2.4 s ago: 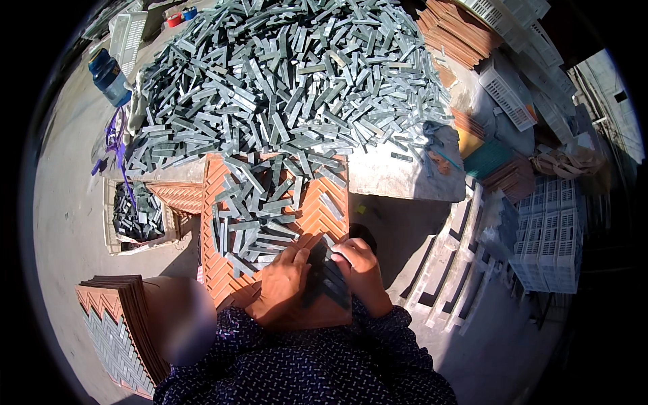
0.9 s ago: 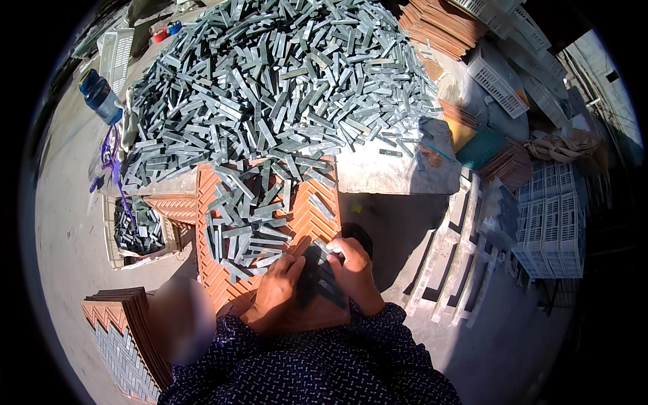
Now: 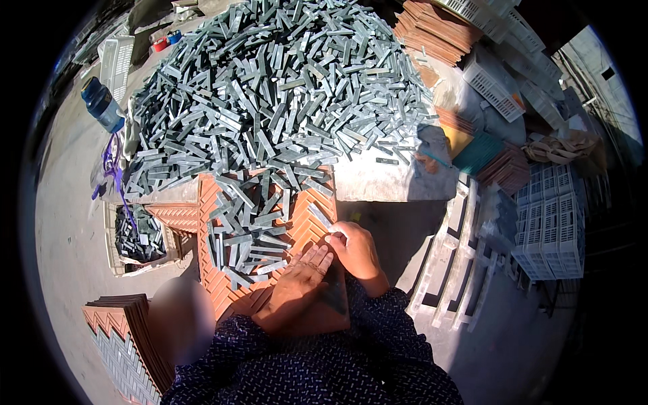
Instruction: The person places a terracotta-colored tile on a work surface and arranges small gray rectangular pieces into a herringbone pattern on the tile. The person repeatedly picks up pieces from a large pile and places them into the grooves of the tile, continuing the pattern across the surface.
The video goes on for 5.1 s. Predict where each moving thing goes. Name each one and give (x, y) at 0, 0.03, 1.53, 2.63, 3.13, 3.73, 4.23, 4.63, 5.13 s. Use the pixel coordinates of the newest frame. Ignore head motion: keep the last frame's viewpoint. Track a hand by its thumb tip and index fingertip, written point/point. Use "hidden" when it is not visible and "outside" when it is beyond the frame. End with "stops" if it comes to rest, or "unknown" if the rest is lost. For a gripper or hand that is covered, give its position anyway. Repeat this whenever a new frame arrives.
small gray rectangular piece: (273, 241) (273, 241) (277, 246) (294, 241) (319, 249) hidden hidden hidden hidden
small gray rectangular piece: hidden hidden hidden (248, 271) (257, 261) (265, 282) hidden hidden hidden
small gray rectangular piece: hidden hidden hidden hidden hidden hidden (250, 259) (264, 261) (278, 255)
left hand: (324, 286)/(328, 255) (326, 288)/(328, 255) (261, 293)/(261, 277) (276, 289)/(277, 277) (287, 268)/(284, 263) (265, 307)/(265, 302) (253, 304)/(242, 293) stops
right hand: (328, 239)/(333, 230) (327, 235)/(331, 225) (286, 253)/(284, 243) (303, 253)/(289, 240) (331, 261)/(329, 254) (306, 254)/(306, 252) (259, 270)/(259, 257) (275, 267)/(270, 256) (288, 249)/(283, 245)

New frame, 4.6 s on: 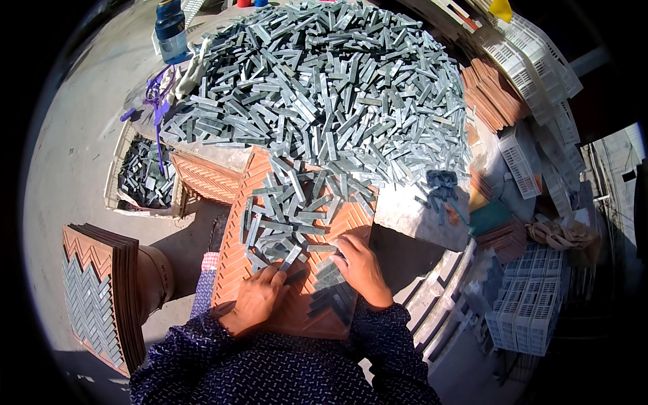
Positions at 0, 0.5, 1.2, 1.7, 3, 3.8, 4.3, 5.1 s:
small gray rectangular piece: (322, 248) (337, 246) (365, 233) (356, 255) (356, 255) hidden hidden hidden
bunch of short gray pieces: hidden hidden hidden (284, 271) (307, 289) (281, 292) (261, 291) (264, 297)
small gray rectangular piece: hidden hidden hidden hidden hidden hidden (294, 265) (302, 254)
left hand: (286, 288)/(283, 274) (293, 287)/(290, 274) (309, 288)/(313, 275) (281, 262)/(287, 265) (314, 303)/(322, 296) (286, 293)/(292, 285) (267, 283)/(277, 277) (264, 294)/(281, 286)
right hand: (334, 257)/(335, 245) (352, 244)/(348, 239) (370, 241)/(374, 232) (364, 248)/(365, 243) (345, 280)/(350, 275) (313, 267)/(316, 260) (304, 252)/(306, 239) (302, 262)/(304, 258)

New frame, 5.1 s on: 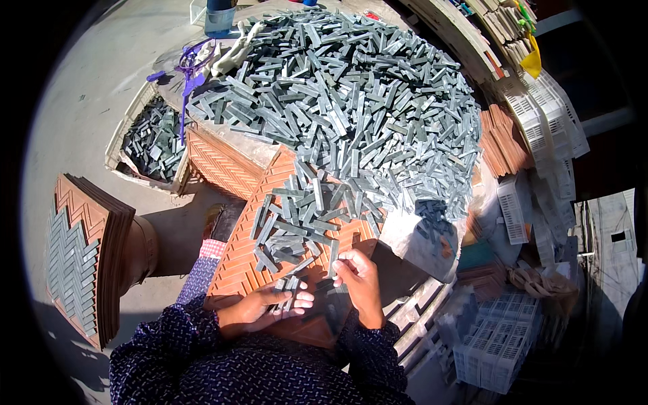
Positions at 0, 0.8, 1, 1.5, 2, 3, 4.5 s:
bunch of short gray pieces: (287, 294) (170, 239) (162, 248) (163, 261) hidden hidden hidden
small gray rectangular piece: (333, 258) (340, 285) (337, 286) (335, 292) (332, 296) (361, 252) (396, 269)
small gray rectangular piece: (302, 265) (302, 265) (302, 265) (302, 265) (302, 265) (302, 265) (343, 254)
left hand: (290, 291)/(304, 286) (165, 234)/(181, 222) (156, 239)/(169, 230) (153, 246)/(159, 246) (162, 172)/(168, 167) (289, 228)/(301, 214) (362, 276)/(371, 265)
right hand: (332, 266)/(334, 263) (313, 304)/(315, 294) (311, 305)/(311, 295) (310, 313)/(310, 303) (316, 318)/(317, 308) (361, 260)/(367, 250) (405, 267)/(409, 263)

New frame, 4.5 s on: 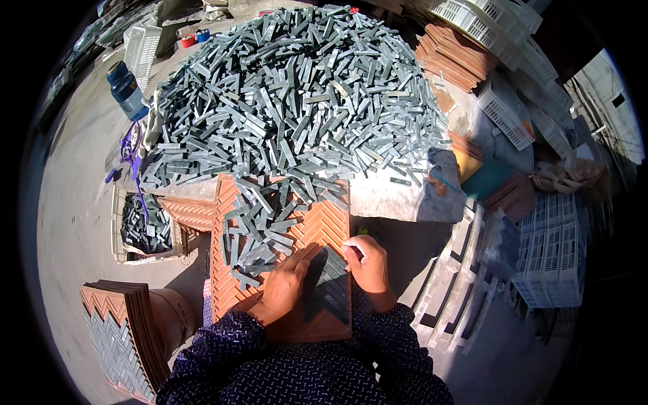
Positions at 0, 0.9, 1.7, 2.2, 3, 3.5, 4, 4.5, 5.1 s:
small gray rectangular piece: hidden hidden hidden (269, 216) (328, 247) (323, 243) hidden hidden hidden
small gray rectangular piece: hidden hidden hidden hidden hidden (320, 194) (320, 194) (313, 208) (319, 237)
left hand: (303, 274)/(308, 260) (280, 267)/(283, 259) (261, 294)/(267, 281) (137, 237)/(143, 231) (273, 293)/(266, 283) (299, 263)/(297, 252) (301, 259)/(303, 245) (274, 285)/(275, 269) (266, 287)/(266, 273)
right hand: (345, 248)/(348, 241) (341, 245)/(340, 241) (288, 293)/(286, 285) (276, 237)/(272, 227) (334, 254)/(336, 247) (326, 250)/(329, 242) (321, 232)/(322, 225) (318, 219)/(325, 214) (332, 246)/(333, 237)

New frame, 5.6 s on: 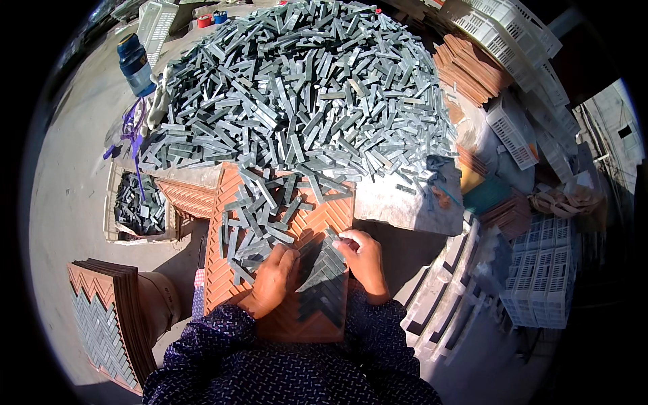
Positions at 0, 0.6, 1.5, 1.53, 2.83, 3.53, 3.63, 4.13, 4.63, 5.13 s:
small gray rectangular piece: hidden hidden hidden hidden (332, 194) (329, 230) (329, 229) hidden hidden hidden
small gray rectangular piece: hidden hidden hidden hidden (326, 182) (326, 182) (326, 182) (332, 186) (328, 220) (333, 223)
left hand: (296, 263)/(298, 254) (308, 256)/(317, 241) (298, 283)/(299, 258) (297, 283)/(299, 258) (306, 251)/(310, 232) (298, 258)/(302, 238) stops
right hand: (337, 243)/(341, 238) (363, 246)/(361, 241) (306, 199)/(314, 195) (305, 202)/(312, 198) (344, 201)/(341, 192) (333, 230)/(335, 224) (334, 229)/(335, 225) (333, 197)/(336, 187) (336, 228)/(340, 224) (329, 193)/(326, 181)

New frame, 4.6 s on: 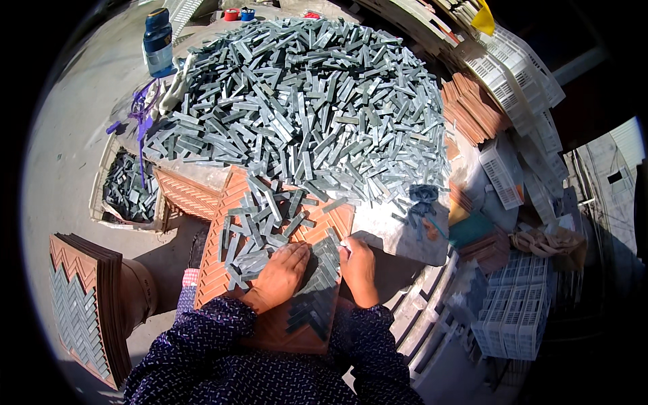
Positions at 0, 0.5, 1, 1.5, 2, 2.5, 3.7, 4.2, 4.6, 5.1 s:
small gray rectangular piece: (335, 205) (335, 210) (334, 228) hidden hidden hidden hidden hidden hidden hidden
small gray rectangular piece: hidden (309, 223) (309, 223) (307, 224) (299, 233) hidden hidden hidden hidden hidden
small gray rectangular piece: hidden hidden hidden hidden hidden (292, 229) (326, 220) (352, 223) (353, 223) (358, 226)
left hand: (300, 269)/(307, 251) (303, 271)/(309, 251) (298, 269)/(306, 250) (300, 271)/(307, 254) (296, 271)/(301, 253) (298, 273)/(305, 254) (302, 254)/(311, 237) (313, 245)/(324, 231) (322, 242)/(327, 232) (325, 237)/(333, 223)
right hand: (341, 247)/(345, 243) (339, 212)/(338, 201) (338, 235)/(341, 228) (312, 230)/(314, 218) (322, 243)/(318, 235) (306, 236)/(304, 225) (332, 224)/(331, 214) (347, 237)/(349, 233) (344, 237)/(346, 233) (362, 249)/(363, 245)

